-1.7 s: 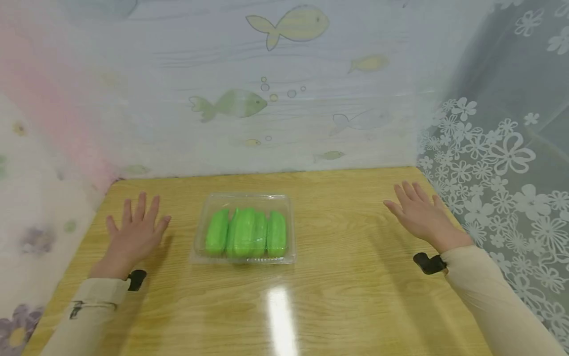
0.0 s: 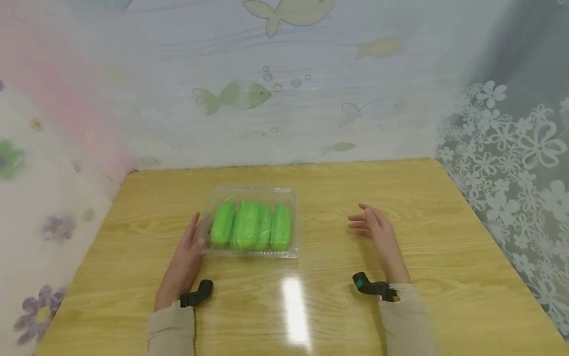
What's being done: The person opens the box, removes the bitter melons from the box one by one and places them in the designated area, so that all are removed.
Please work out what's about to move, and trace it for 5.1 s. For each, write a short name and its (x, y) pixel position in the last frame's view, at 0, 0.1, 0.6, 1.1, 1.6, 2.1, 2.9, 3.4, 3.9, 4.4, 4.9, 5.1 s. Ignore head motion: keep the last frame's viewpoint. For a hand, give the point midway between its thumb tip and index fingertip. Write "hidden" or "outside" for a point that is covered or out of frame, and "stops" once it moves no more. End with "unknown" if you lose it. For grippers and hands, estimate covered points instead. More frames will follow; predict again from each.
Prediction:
clear plastic clamshell box: (251, 222) (251, 222) (251, 222) (248, 224) (252, 223) (253, 221) (255, 217) (261, 233) (261, 237) (260, 242) (255, 223) (255, 219)
green bitter melon: (248, 225) (248, 225) (248, 225) (245, 227) (249, 227) (251, 225) (256, 222) (261, 239) (262, 243) (261, 249) (254, 227) (254, 223)
left hand: (200, 226) (201, 228) (202, 228) (204, 231) (207, 234) (208, 234) (212, 232) (216, 252) (217, 259) (218, 263) (214, 239) (214, 233)
right hand: (360, 207) (350, 208) (302, 223) (294, 230) (294, 228) (295, 228) (299, 229) (308, 244) (311, 251) (307, 256) (296, 241) (294, 237)

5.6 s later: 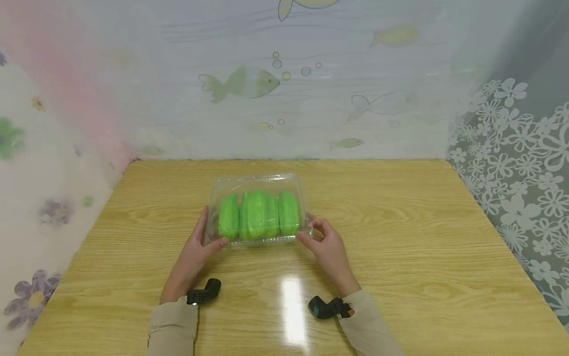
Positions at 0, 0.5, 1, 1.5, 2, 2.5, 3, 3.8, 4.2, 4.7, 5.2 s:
clear plastic clamshell box: (258, 210) (257, 210) (258, 214) (259, 214) (269, 236) stops
green bitter melon: (256, 215) (257, 215) (258, 219) (257, 218) (267, 241) stops
right hand: (300, 232) (300, 233) (303, 237) (304, 239) (319, 258) (320, 261) (315, 260) (311, 253) (312, 255) (310, 257) (315, 248)

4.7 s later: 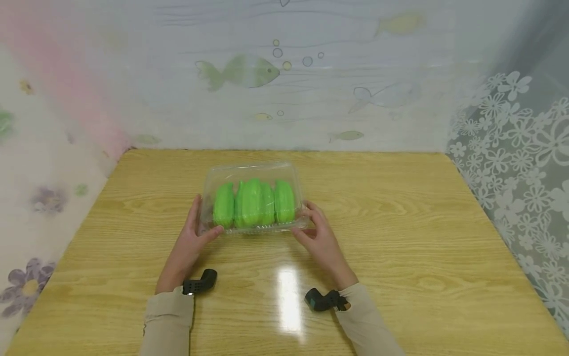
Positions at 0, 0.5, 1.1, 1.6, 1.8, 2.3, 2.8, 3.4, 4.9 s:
clear plastic clamshell box: (252, 200) (253, 200) (253, 199) (254, 197) (255, 198) (255, 199) (253, 199) (249, 189) (248, 180)
green bitter melon: (252, 203) (251, 203) (252, 202) (253, 200) (252, 201) (253, 202) (252, 201) (250, 191) (248, 185)
left hand: (207, 211) (208, 209) (210, 210) (209, 207) (209, 207) (206, 207) (203, 207) (202, 197) (199, 185)
right hand: (292, 222) (297, 214) (293, 213) (294, 213) (294, 213) (295, 216) (292, 215) (286, 207) (283, 202)

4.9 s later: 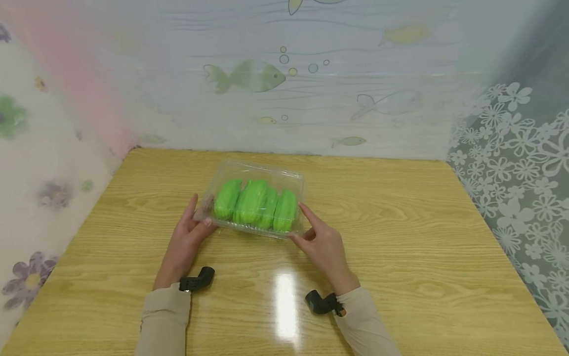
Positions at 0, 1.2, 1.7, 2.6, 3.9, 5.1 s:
clear plastic clamshell box: (254, 200) (261, 208) (268, 223) (269, 239) (274, 247) (267, 231)
green bitter melon: (253, 203) (264, 209) (261, 218) (261, 236) (264, 240) (264, 240)
left hand: (203, 207) (206, 219) (207, 235) (214, 238) (219, 237) (216, 224)
right hand: (292, 220) (298, 226) (308, 239) (317, 246) (335, 213) (323, 187)

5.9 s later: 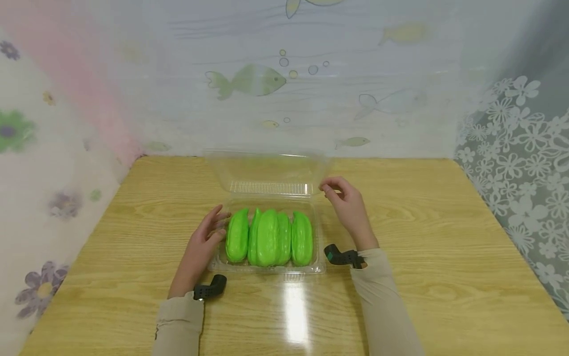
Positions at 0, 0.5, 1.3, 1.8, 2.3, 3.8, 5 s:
clear plastic clamshell box: (269, 226) (268, 226) (268, 227) (269, 227) (270, 228) (275, 240) (279, 246)
left hand: (221, 218) (221, 218) (221, 219) (221, 219) (222, 219) (223, 233) (226, 245)
right hand: (319, 186) (318, 185) (315, 184) (313, 186) (313, 188) (316, 198) (340, 197)

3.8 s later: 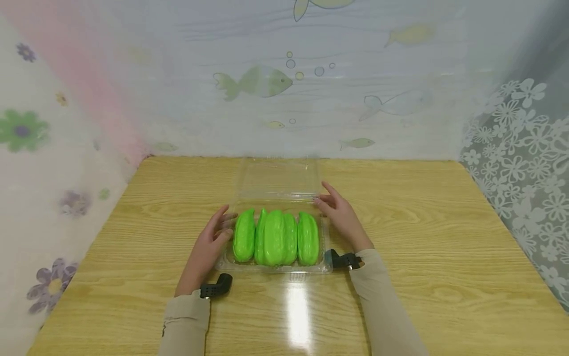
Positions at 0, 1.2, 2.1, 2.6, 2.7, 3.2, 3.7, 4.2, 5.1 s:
right hand: (317, 190) (339, 189) (312, 190) (292, 199) (289, 201) (280, 209) (277, 210) (272, 215) (259, 224)

